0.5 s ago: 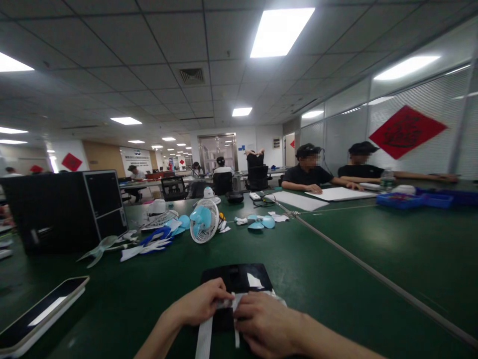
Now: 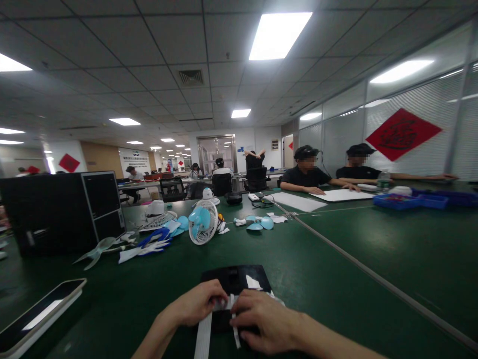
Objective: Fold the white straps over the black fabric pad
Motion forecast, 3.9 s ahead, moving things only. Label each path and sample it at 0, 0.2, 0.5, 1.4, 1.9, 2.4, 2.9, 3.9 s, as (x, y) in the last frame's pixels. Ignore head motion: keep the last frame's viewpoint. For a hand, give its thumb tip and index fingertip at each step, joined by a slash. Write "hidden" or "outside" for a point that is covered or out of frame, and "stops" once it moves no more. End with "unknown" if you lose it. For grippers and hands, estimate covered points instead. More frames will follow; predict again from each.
black rectangular pad: (235, 295) (235, 295) (235, 295) (235, 295) (236, 299) (237, 296) (322, 274) hidden
silvery strip with white straps: (232, 301) (233, 302) (234, 301) (234, 301) (233, 302) (234, 301) (310, 262) (329, 273)
left hand: (215, 304)/(229, 305) (212, 306)/(223, 306) (208, 308)/(219, 308) (207, 310)/(211, 308) (184, 275)/(184, 270) stops
right hand: (247, 344)/(234, 337) (244, 324)/(234, 320) (255, 309)/(252, 314) (272, 301)/(267, 300) (248, 282)/(242, 271) (239, 267)/(238, 259) (325, 251)/(325, 256) unknown

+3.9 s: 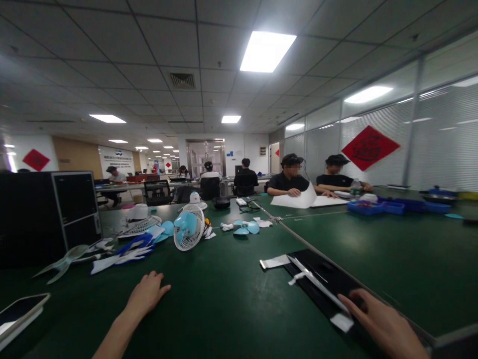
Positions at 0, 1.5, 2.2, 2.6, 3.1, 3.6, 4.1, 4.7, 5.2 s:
black rectangular pad: hidden (332, 281) (321, 284) (322, 284) (288, 272) (223, 298) (224, 294) (223, 288) (224, 290)
silvery strip with white straps: (308, 274) (270, 239) (269, 246) stops
left hand: (168, 286)/(164, 279) (168, 287)/(164, 279) (169, 287)/(165, 279) (169, 286)/(164, 279) (169, 286)/(164, 279) (169, 284)/(164, 279) (201, 287)/(197, 270) (205, 292)/(202, 270) (204, 292)/(201, 271)

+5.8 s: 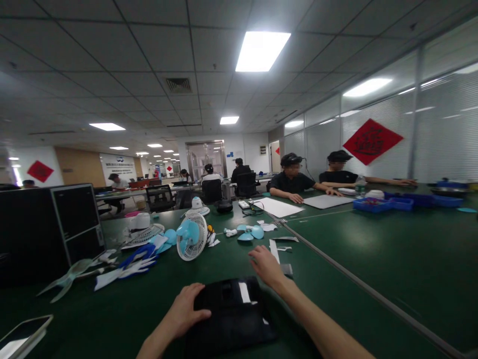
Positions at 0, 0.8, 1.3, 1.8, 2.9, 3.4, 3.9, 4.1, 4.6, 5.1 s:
silvery strip with white straps: (274, 250) (274, 250) hidden hidden (220, 266) (226, 302) (227, 323) stops
left hand: (209, 312)/(205, 285) (209, 312)/(205, 285) (209, 313)/(206, 285) (207, 316)/(205, 287) (183, 266)/(195, 274) (201, 311)/(200, 315) (201, 337)/(195, 340) (203, 333)/(196, 337) (201, 331)/(198, 334) (205, 330)/(227, 326)
right hand: (253, 259)/(249, 258) (277, 264)/(277, 260) unknown

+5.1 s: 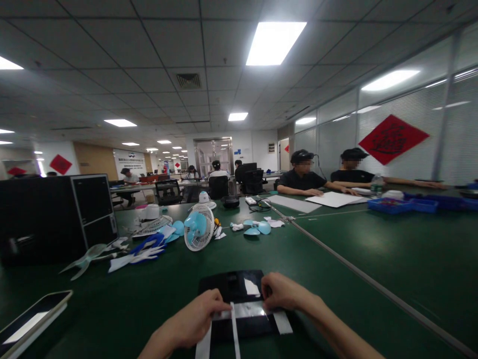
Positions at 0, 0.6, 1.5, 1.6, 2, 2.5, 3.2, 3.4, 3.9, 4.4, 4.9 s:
black rectangular pad: (236, 304) (236, 304) (236, 304) (236, 304) (236, 304) (236, 304) (236, 304) (236, 304) (237, 309) (244, 299) (322, 274)
silvery strip with white straps: (234, 311) (231, 311) (233, 311) (232, 310) (233, 311) (234, 310) (234, 311) (233, 310) (234, 311) (238, 294) (310, 261)
left hand: (212, 315)/(233, 314) (211, 316)/(235, 317) (211, 317)/(233, 318) (211, 318)/(234, 319) (212, 315)/(230, 319) (208, 316)/(215, 322) (205, 316)/(212, 319) (205, 311)/(212, 314) (182, 284)/(185, 279) stops
right hand: (269, 307)/(265, 300) (247, 327)/(231, 329) (250, 351)/(233, 353) (246, 342)/(230, 336) (246, 320)/(239, 324) (265, 306)/(266, 311) (265, 296)/(263, 299) (259, 289)/(253, 286) (235, 284)/(233, 277) (246, 269)/(245, 267) (327, 253)/(327, 257)

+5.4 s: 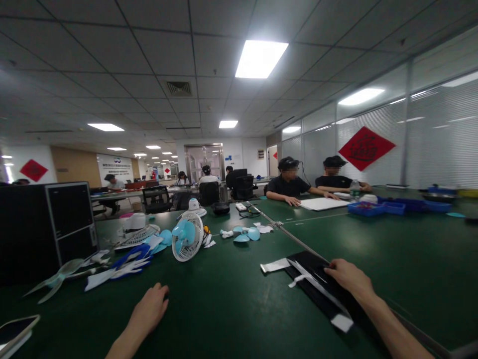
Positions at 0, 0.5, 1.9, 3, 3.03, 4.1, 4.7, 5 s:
black rectangular pad: (321, 285) (321, 284) (314, 283) (319, 285) (319, 285) (260, 298) (214, 317) (213, 316)
silvery strip with white straps: (306, 275) (307, 276) (297, 256) (268, 252) stops
left hand: (166, 301)/(169, 294) (166, 301)/(169, 295) (166, 302)/(169, 293) (167, 302)/(169, 293) (167, 302)/(169, 293) (167, 301)/(169, 294) (194, 297)/(192, 283) (199, 312)/(196, 287)
right hand: (328, 268)/(329, 274) (336, 277)/(343, 288) (315, 270)/(310, 270) (320, 261)/(324, 264) (322, 263)/(326, 266) (263, 275)/(261, 275) (223, 297)/(219, 287) (229, 313)/(223, 286)

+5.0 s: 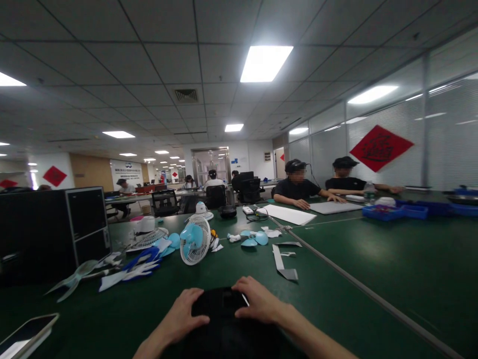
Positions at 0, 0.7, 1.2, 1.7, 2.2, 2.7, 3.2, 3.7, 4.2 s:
black rectangular pad: (222, 323) (230, 319) stops
silvery strip with white straps: (279, 258) (278, 257) (290, 248) (242, 244) (219, 286) (221, 321) stops
left hand: (207, 318)/(204, 291) (207, 315)/(202, 290) (207, 314)/(203, 289) (187, 275)/(189, 269) (195, 281)/(201, 286) (202, 323)/(195, 328) (203, 328)/(196, 336) (202, 329)/(197, 332) (205, 329)/(224, 328)
right hand: (238, 320)/(231, 292) (278, 271)/(282, 264) (296, 256)/(294, 259) (268, 258)/(266, 262) (255, 291)/(252, 292) (262, 311)/(264, 311) (262, 315)/(258, 316) (263, 316)/(258, 315) (261, 317)/(257, 310)

